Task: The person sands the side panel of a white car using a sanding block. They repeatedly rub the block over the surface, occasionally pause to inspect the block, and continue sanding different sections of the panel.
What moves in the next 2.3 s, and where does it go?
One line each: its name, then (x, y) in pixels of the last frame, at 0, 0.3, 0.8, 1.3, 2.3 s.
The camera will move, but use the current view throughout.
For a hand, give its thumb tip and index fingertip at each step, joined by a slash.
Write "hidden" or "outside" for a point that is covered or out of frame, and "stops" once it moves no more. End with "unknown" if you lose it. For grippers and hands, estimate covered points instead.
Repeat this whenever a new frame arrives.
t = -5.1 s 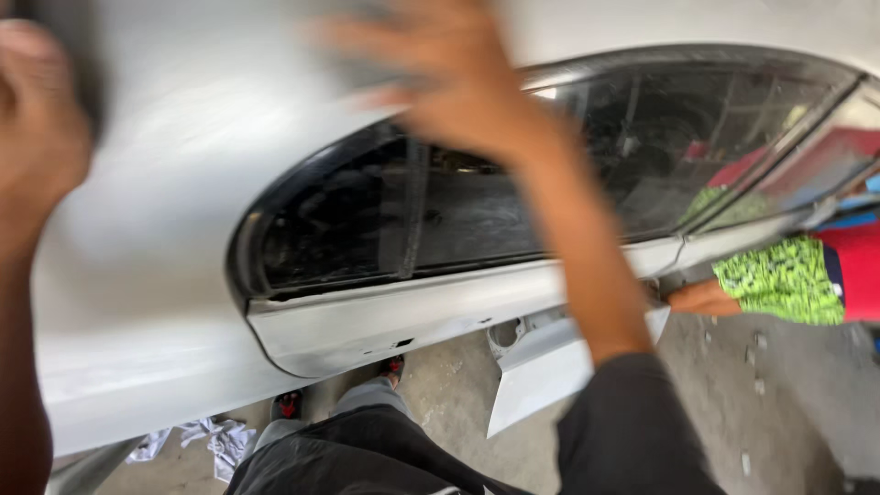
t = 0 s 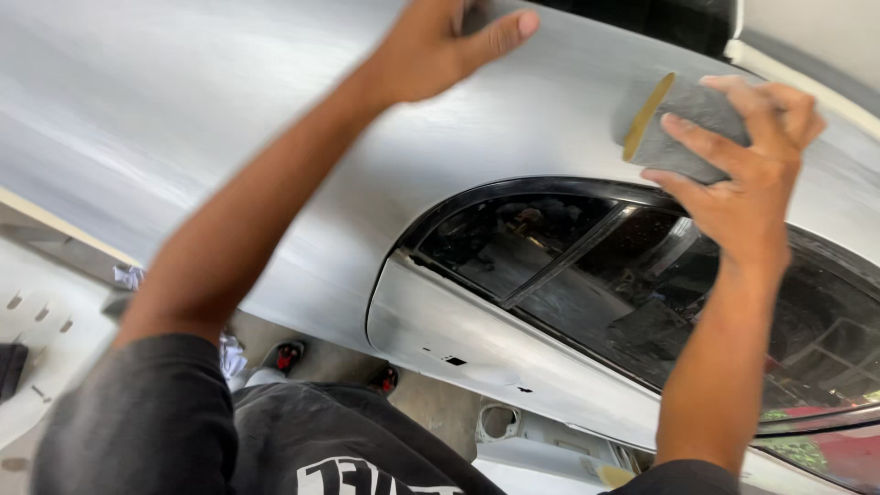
sanding block wrapped in grey sandpaper: (687, 129) (672, 180) (638, 217) (620, 235) (627, 157)
left hand: (532, 46)/outside (619, 178)/(634, 117) (605, 206)/(653, 139) (592, 215)/(662, 154) (535, 90)/(591, 44)
right hand: (650, 180)/(669, 131) (631, 245)/(687, 189) (592, 273)/(653, 226) (584, 288)/(625, 239) (598, 204)/(602, 171)

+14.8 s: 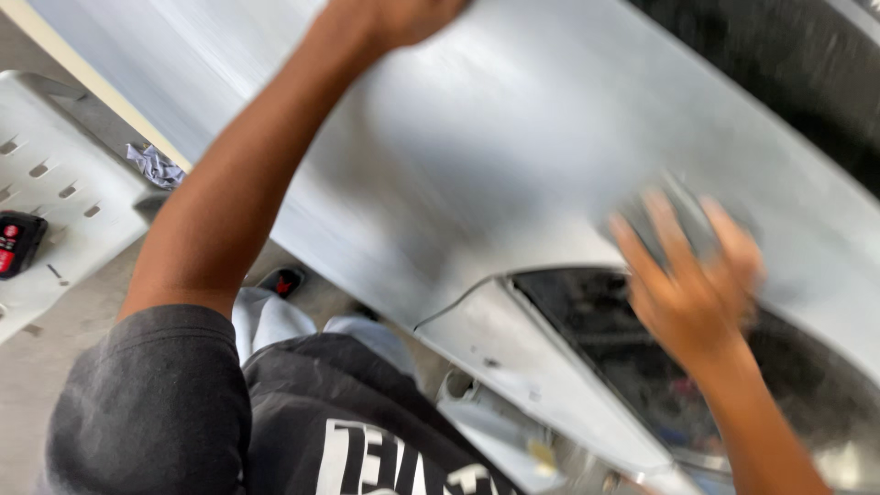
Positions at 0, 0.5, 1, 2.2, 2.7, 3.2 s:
sanding block wrapped in grey sandpaper: (670, 231) (699, 242) (857, 325) (708, 193) (810, 261) (874, 316)
right hand: (634, 237)/(610, 221) (664, 253)/(650, 231) (790, 323)/(805, 303) (693, 241)/(694, 220) (771, 294)/(782, 272) (820, 332)/(841, 312)

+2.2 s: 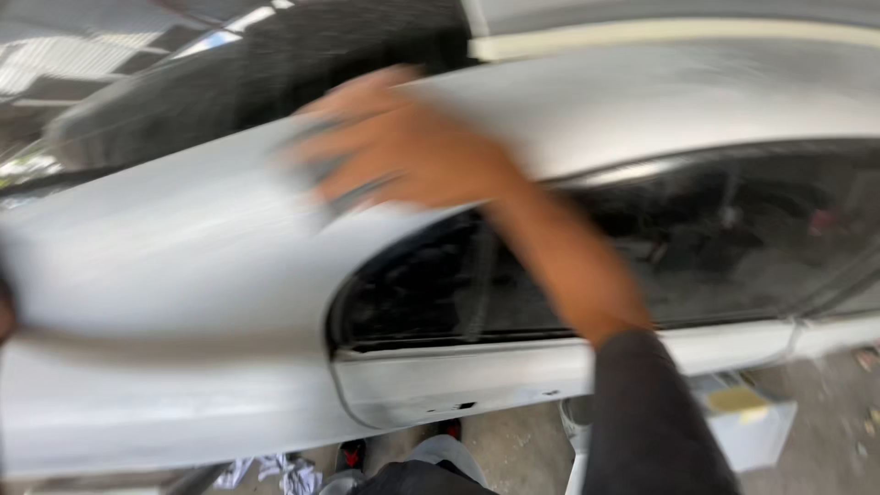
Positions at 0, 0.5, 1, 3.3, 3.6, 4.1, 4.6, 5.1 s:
sanding block wrapped in grey sandpaper: (344, 162) (524, 97) (635, 71) (573, 363) (557, 372) (606, 348) (604, 354) (585, 375)
right hand: (396, 191)/(360, 187) (546, 143)/(516, 126) (626, 122)/(606, 98) (598, 381)/(574, 335) (604, 358)/(564, 329) (629, 339)/(622, 303) (624, 349)/(628, 330) (607, 349)/(604, 338)

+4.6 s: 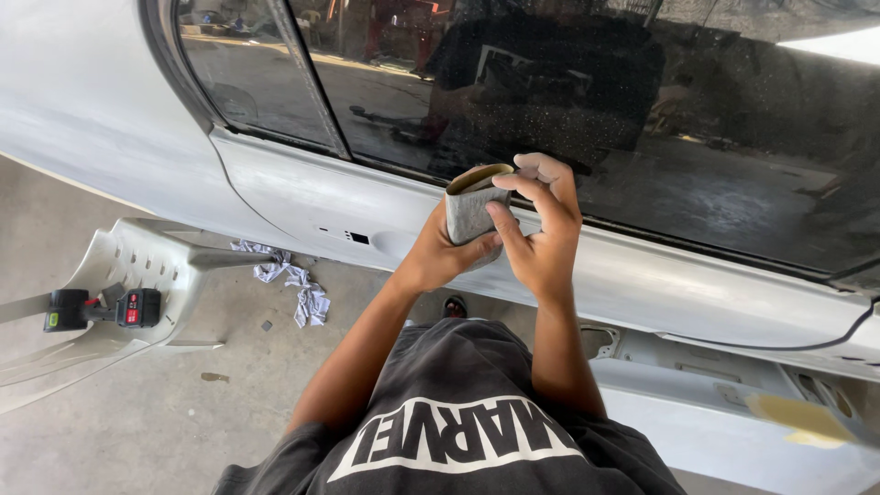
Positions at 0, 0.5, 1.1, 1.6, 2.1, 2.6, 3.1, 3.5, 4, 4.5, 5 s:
sanding block wrapped in grey sandpaper: (477, 212) (469, 241) (453, 228) (453, 253) (454, 253) (453, 256) (425, 240) (441, 212) (461, 218) (450, 221) (450, 225)
left hand: (497, 239)/(495, 186) (457, 253)/(482, 205) (445, 239)/(451, 197) (443, 270)/(454, 228) (447, 267)/(469, 228) (456, 271)/(462, 221) (394, 231)/(409, 186) (438, 218)/(446, 199) (469, 227)/(468, 205) (466, 227)/(462, 206) (469, 230)/(466, 213)
right hand: (485, 203)/(498, 181) (493, 212)/(501, 203) (495, 220)/(498, 203) (515, 237)/(526, 234) (512, 225)/(516, 219) (494, 220)/(493, 220) (437, 224)/(441, 221) (454, 212)/(463, 216) (470, 207)/(473, 218) (481, 201)/(475, 225) (491, 205)/(485, 210)

